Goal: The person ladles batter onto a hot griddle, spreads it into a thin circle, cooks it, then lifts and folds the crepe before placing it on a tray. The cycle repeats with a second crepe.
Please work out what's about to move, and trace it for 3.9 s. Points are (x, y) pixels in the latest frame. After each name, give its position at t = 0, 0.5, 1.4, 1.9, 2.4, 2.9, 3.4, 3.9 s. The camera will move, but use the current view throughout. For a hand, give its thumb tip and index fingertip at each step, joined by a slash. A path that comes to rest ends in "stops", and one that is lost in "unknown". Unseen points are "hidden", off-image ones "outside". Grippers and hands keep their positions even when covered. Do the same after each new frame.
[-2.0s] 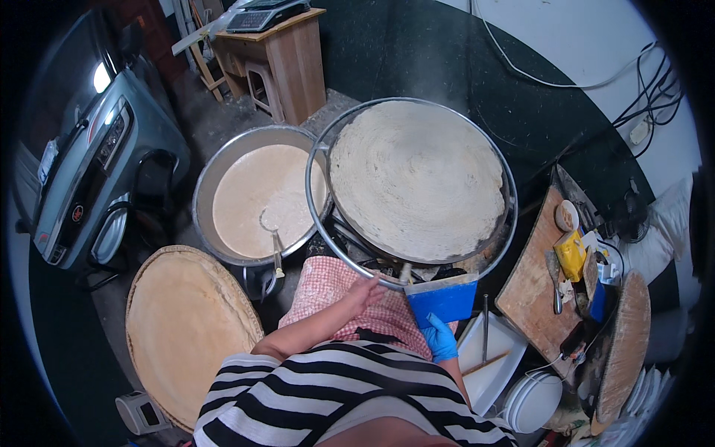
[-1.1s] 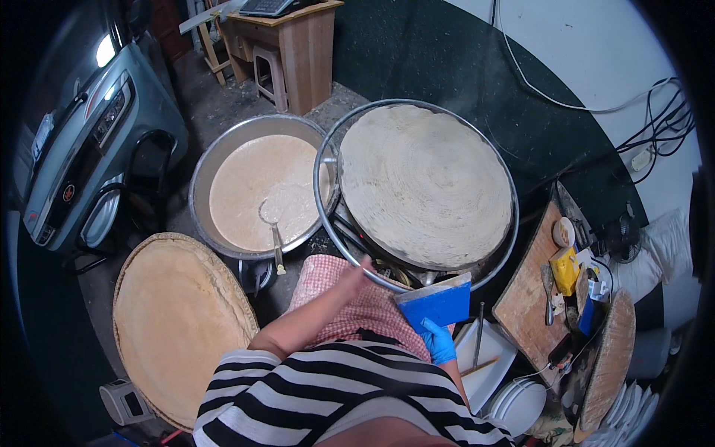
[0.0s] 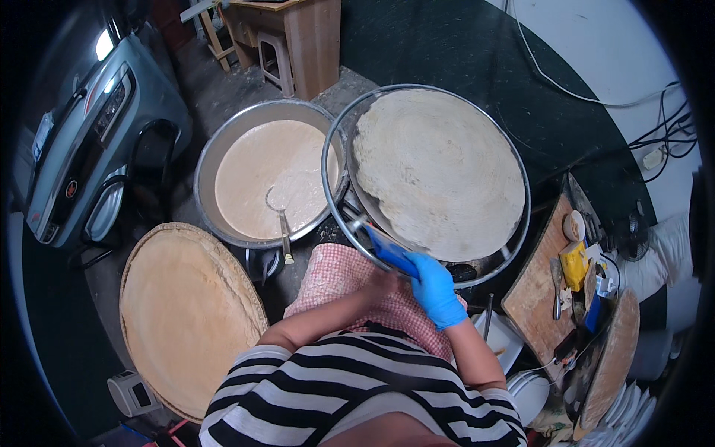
blue scraper: (389, 250) (374, 229) (362, 178) (358, 166) (359, 157) (380, 155) (407, 144) (424, 135)
large thin crepe: (438, 175) (435, 169) (439, 162) (440, 160) (443, 162) (448, 160) (461, 157) (469, 150)
round rotating griddle with metal ring: (431, 183) (428, 179) (430, 175) (431, 173) (428, 172) (429, 175) (430, 174) (413, 188)
left hand: (391, 267)/(395, 269) (354, 236)/(354, 239) (339, 204)/(343, 210) (342, 210)/(347, 219) (352, 222)/(356, 229) (366, 243)/(369, 252) (412, 294)/(414, 305) (351, 288)/(357, 284)
right hand: (415, 273)/(411, 255) (393, 244)/(385, 230) (377, 192)/(374, 183) (373, 178)/(373, 175) (374, 169)/(374, 166) (396, 156)/(398, 151) (422, 140)/(425, 141) (438, 139)/(442, 133)

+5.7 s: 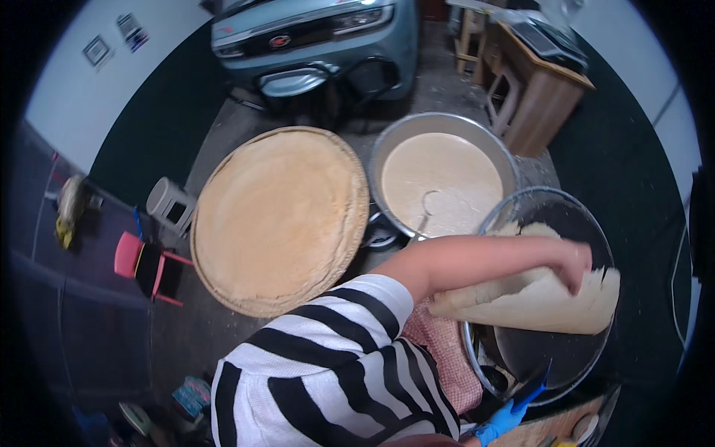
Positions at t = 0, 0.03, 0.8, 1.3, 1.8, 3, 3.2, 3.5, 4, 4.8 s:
blue scraper: (534, 386) (536, 383) (546, 311) (530, 298) (539, 326) (523, 442) stops
large thin crepe: (536, 295) (534, 289) (258, 180) (262, 210) (278, 212) (296, 199) stops
metal ladle: (425, 219) (425, 219) (425, 219) (425, 219) (425, 219) (425, 216) (428, 213) (427, 211) (449, 226) (456, 220)
T-shaped wooden batter spreader: hidden hidden hidden hidden hidden (452, 433) (457, 435) outside outside outside
left hand: (569, 294)/(572, 282) (568, 278)/(571, 266) (231, 228)/(229, 223) (248, 270)/(245, 275) (255, 292)/(250, 288) (405, 217)/(410, 227) (414, 215)/(418, 225) (400, 228)/(394, 235) (432, 242)/(422, 246) (433, 229)/(440, 237)
right hand: (513, 400)/(529, 395) (516, 397)/(533, 394) (533, 324)/(548, 318) (521, 318)/(540, 311) (529, 349)/(544, 341) (456, 437)/(450, 428) (445, 431)/(445, 434) (423, 439)/(425, 441) (441, 427)/(437, 424) (448, 427)/(441, 426)

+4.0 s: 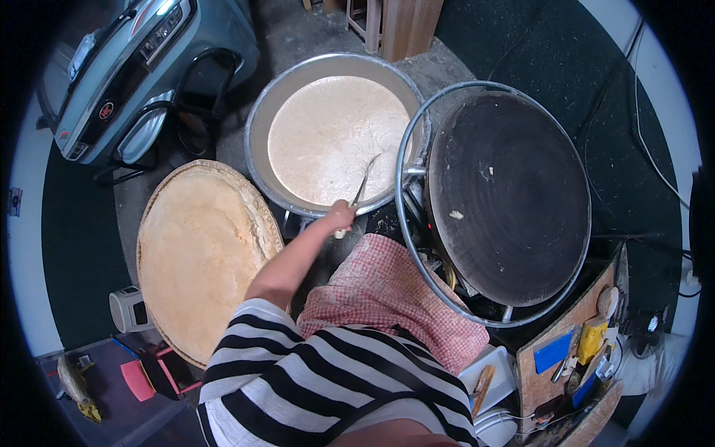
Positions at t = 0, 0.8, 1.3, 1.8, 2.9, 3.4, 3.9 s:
metal ladle: (364, 184) (368, 173) (357, 172) (342, 171) (462, 158) (454, 130) (337, 185)
T-shaped wooden batter spreader: (480, 391) (484, 399) (494, 421) (490, 392) (572, 279) (535, 151) (486, 164)
left hand: (357, 207)/(350, 216) (351, 193)/(362, 196) (333, 191)/(347, 195) (319, 184)/(334, 190) (414, 212)/(416, 192) (416, 185)/(422, 173) (322, 220)/(328, 224)
right hand: (472, 360)/(466, 359) (477, 359)/(470, 361) (477, 366)/(468, 368) (466, 387)/(458, 387) (544, 300)/(545, 296) (526, 167)/(538, 153) (488, 198)/(492, 172)

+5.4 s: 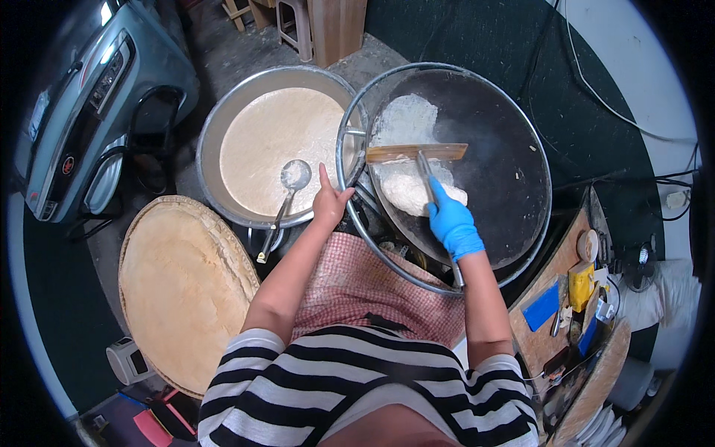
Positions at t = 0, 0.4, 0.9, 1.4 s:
T-shaped wooden batter spreader: (423, 168) (442, 177) (438, 178) (431, 178)
left hand: (345, 186)/(321, 165) (328, 326)/(333, 320) (322, 273)/(322, 273) (368, 227)/(365, 236)
right hand: (435, 209)/(436, 180) (450, 215)/(451, 186) (449, 218)/(450, 191) (446, 222)/(445, 192)

